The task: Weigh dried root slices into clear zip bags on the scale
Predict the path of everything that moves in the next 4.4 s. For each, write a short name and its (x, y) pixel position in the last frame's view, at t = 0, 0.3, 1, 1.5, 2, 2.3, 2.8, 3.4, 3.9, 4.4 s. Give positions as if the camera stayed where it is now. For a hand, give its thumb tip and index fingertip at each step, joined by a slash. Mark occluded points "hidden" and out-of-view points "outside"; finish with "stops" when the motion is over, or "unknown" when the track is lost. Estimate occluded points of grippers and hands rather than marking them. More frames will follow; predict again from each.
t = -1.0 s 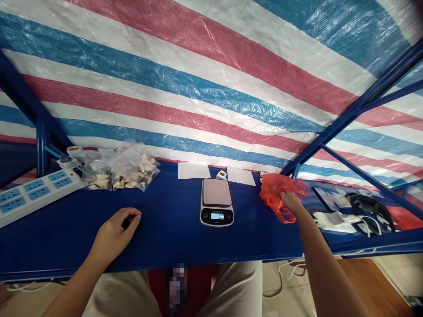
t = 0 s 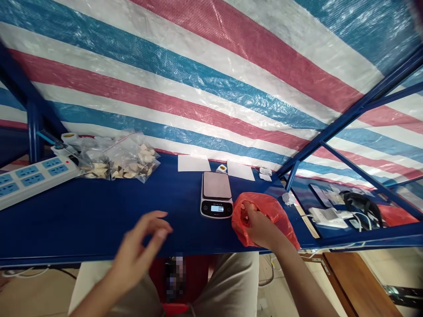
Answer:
red plastic carrier bag: (264, 218) (256, 226) (250, 236) (156, 264) (148, 190) (146, 195) (141, 212) (140, 214) (150, 211) (148, 206)
left hand: (166, 226)/(166, 214) (223, 236)/(222, 215) (216, 226)/(215, 225) (165, 184)/(161, 183) (145, 136)/(144, 121) (138, 165)/(134, 156) (124, 207)/(124, 188) (101, 232)/(98, 208) (114, 218)/(122, 201) (118, 198)/(122, 188)
right hand: (240, 220)/(241, 202) (226, 227)/(228, 209) (228, 262)/(223, 236) (208, 251)/(212, 238) (151, 237)/(158, 184) (185, 195)/(172, 185) (159, 211)/(156, 208) (201, 183)/(198, 171) (160, 205)/(155, 209) (127, 165)/(141, 147)

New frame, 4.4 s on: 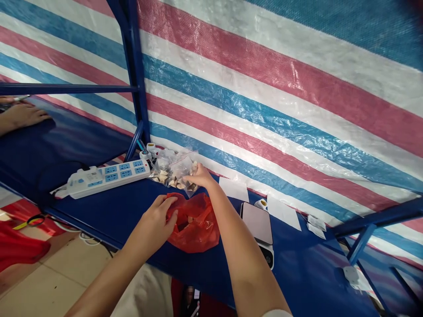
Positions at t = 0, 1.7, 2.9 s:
red plastic carrier bag: (194, 224) (187, 234) (191, 226)
clear zip bags: (185, 171) (205, 281) (185, 247)
left hand: (176, 207)/(178, 198) (166, 271)/(180, 237) (184, 235)/(186, 223)
right hand: (184, 177)/(195, 163) (201, 271)/(197, 259) (201, 262)/(202, 241)

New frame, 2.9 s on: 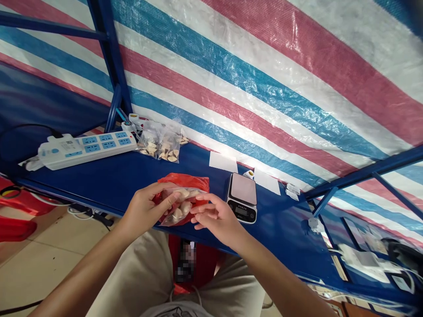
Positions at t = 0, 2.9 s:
clear zip bags: (180, 204) (192, 165)
left hand: (178, 196)/(179, 188) (185, 170)/(179, 149)
right hand: (195, 216)/(195, 201) (211, 156)/(208, 156)

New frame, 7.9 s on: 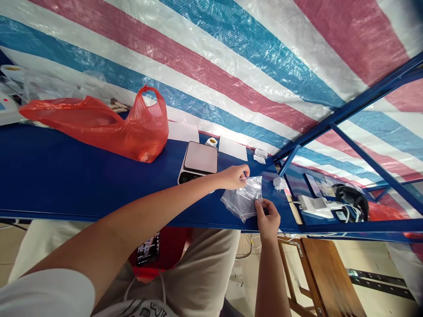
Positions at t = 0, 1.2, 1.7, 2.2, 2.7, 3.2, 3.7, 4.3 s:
clear zip bags: (242, 197) (248, 198) (250, 197) (251, 191) (251, 185) (248, 183) (231, 185) (232, 180)
left hand: (246, 185)/(249, 179) (228, 220)/(234, 208) (237, 234)/(242, 212) (226, 227)/(237, 208) (111, 180)/(121, 175) (87, 168)/(91, 162) (95, 171)/(98, 164) (97, 172)/(101, 167)
right hand: (257, 200)/(259, 201) (270, 199)/(272, 198) (274, 201)/(269, 202) unknown

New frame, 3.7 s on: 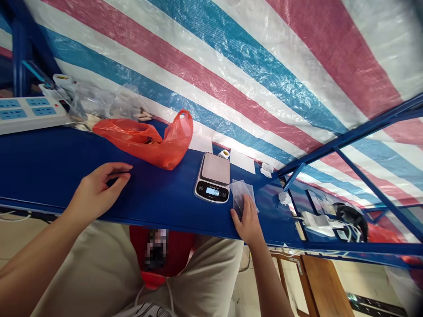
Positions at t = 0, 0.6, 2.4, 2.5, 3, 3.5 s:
clear zip bags: (243, 196) (243, 192) (188, 264) (180, 239) (144, 186) (153, 193)
left hand: (131, 174)/(131, 168) (132, 176)/(133, 170) (180, 242)/(182, 230) (167, 219)/(165, 206) (132, 184)/(122, 175) (133, 202)/(129, 185)
right hand: (233, 209)/(244, 195) (236, 203)/(250, 193) (203, 289)/(204, 270) (198, 257)/(188, 250) (172, 190)/(176, 182) (178, 198)/(181, 192)

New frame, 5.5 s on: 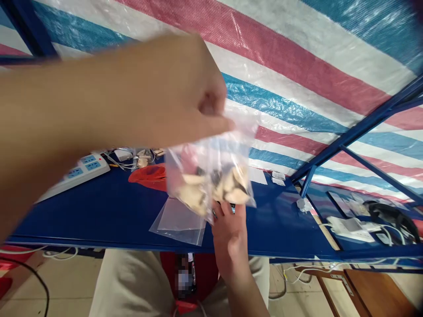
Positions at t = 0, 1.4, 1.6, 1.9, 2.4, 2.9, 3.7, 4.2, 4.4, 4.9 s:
red plastic carrier bag: (152, 177) (152, 177) (176, 175) (154, 173) (130, 169) (120, 170) (149, 183) (154, 184) (155, 184) (154, 179)
clear zip bags: (211, 172) (235, 203) (237, 198) (193, 133) (187, 161) (177, 170) (168, 172) (168, 173) (167, 173) (167, 167)
left hand: (223, 132)/(197, 129) (202, 169)/(205, 148) (170, 173)/(169, 153) (156, 153)/(152, 147) (137, 149)/(135, 136) (138, 152)/(142, 140) (160, 171)/(164, 173) (161, 172)/(167, 175) (161, 168)/(167, 171) (160, 158)/(162, 156)
right hand: (235, 242)/(229, 190) (245, 208)/(238, 204) (249, 202)/(241, 197) (202, 143)/(191, 141) (184, 165)/(196, 154) (180, 178)/(175, 166) (173, 181)/(172, 176) (172, 180)/(177, 178) (171, 182)/(173, 173) (177, 162)/(177, 166)

